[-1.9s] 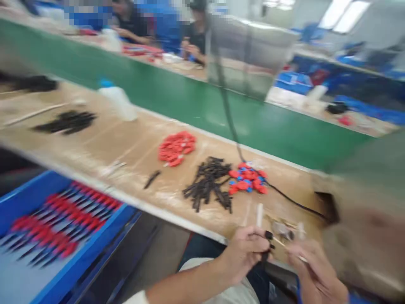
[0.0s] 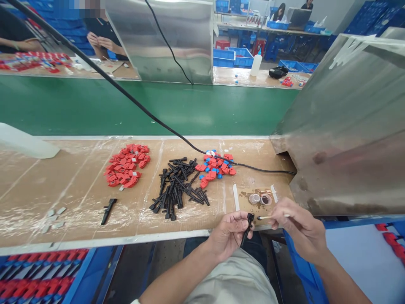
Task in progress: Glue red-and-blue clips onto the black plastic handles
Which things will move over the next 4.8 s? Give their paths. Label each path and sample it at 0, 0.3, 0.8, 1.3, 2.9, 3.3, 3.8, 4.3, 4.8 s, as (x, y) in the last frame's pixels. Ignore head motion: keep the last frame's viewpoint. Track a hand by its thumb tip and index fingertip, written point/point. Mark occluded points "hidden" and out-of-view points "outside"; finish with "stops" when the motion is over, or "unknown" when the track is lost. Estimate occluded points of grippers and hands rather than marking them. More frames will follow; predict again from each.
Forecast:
black plastic handle: (247, 230) (246, 228) (244, 222) (240, 226) (233, 227) (235, 221) (227, 223) (219, 224) (209, 226)
wooden glue swab: (272, 217) (290, 207) (283, 198) (279, 206) (273, 200) stops
red-and-blue clip: (232, 171) (232, 171) (232, 171) (232, 171) (245, 170) (249, 169) (233, 208) (237, 215) (244, 216)
left hand: (251, 224)/(249, 221) (250, 222)/(249, 219) (246, 216)/(245, 213) (242, 222)/(240, 216) (235, 219)/(236, 214) (234, 215)/(236, 210) unknown
right hand: (278, 217)/(270, 225) (298, 206)/(291, 210) (283, 198)/(279, 198) (278, 207)/(276, 198) (249, 169)/(250, 170) (250, 167)/(251, 167) (229, 222)/(225, 212) (227, 232)/(228, 218) (237, 200)/(226, 217)

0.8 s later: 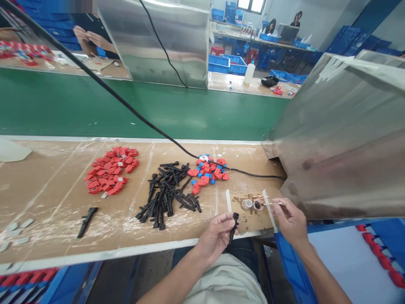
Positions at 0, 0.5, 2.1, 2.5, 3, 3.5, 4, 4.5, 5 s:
black plastic handle: (233, 230) (229, 234) (222, 236) (224, 229) (216, 232) (207, 234) (196, 238) (200, 233) (204, 233)
wooden glue swab: (271, 203) (267, 212) (261, 205) stops
red-and-blue clip: (225, 176) (225, 176) (235, 176) (238, 174) (222, 216) (226, 223) (233, 223) (224, 220) (222, 227)
left hand: (235, 224)/(234, 220) (231, 231)/(229, 224) (224, 228)/(225, 221) (223, 223)/(225, 218) unknown
right hand: (270, 204)/(267, 204) (266, 212)/(265, 204) (239, 175)/(240, 176) (239, 173)/(240, 173) (218, 232)/(214, 220) (215, 243)/(217, 226) (226, 208)/(215, 226) (220, 216)/(215, 208) (218, 223)/(215, 219)

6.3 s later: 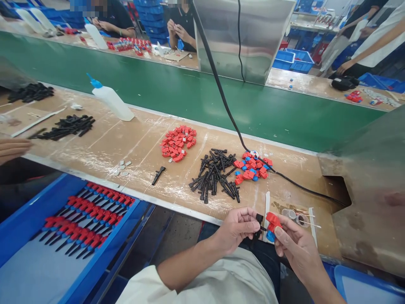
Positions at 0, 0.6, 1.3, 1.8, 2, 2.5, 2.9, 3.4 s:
black plastic handle: (257, 228) (258, 228) (259, 226) (261, 233) (262, 239) (270, 238) (272, 253) (277, 264)
red-and-blue clip: (272, 226) (272, 223) (267, 225) (271, 237) (274, 246) (278, 248) (276, 265) (281, 276)
left hand: (263, 226)/(259, 220) (266, 228)/(257, 220) (264, 230)/(256, 226) (265, 237)/(262, 232) (266, 244)/(266, 241) (272, 254)/(270, 231) (271, 267)/(272, 246) (276, 279)/(273, 258)
right hand: (275, 225)/(264, 218) (272, 222)/(266, 218) (267, 223)/(265, 223) (266, 246)/(266, 218) (270, 256)/(265, 236) (279, 251)/(273, 233) (280, 264)/(275, 253) (281, 277)/(279, 266)

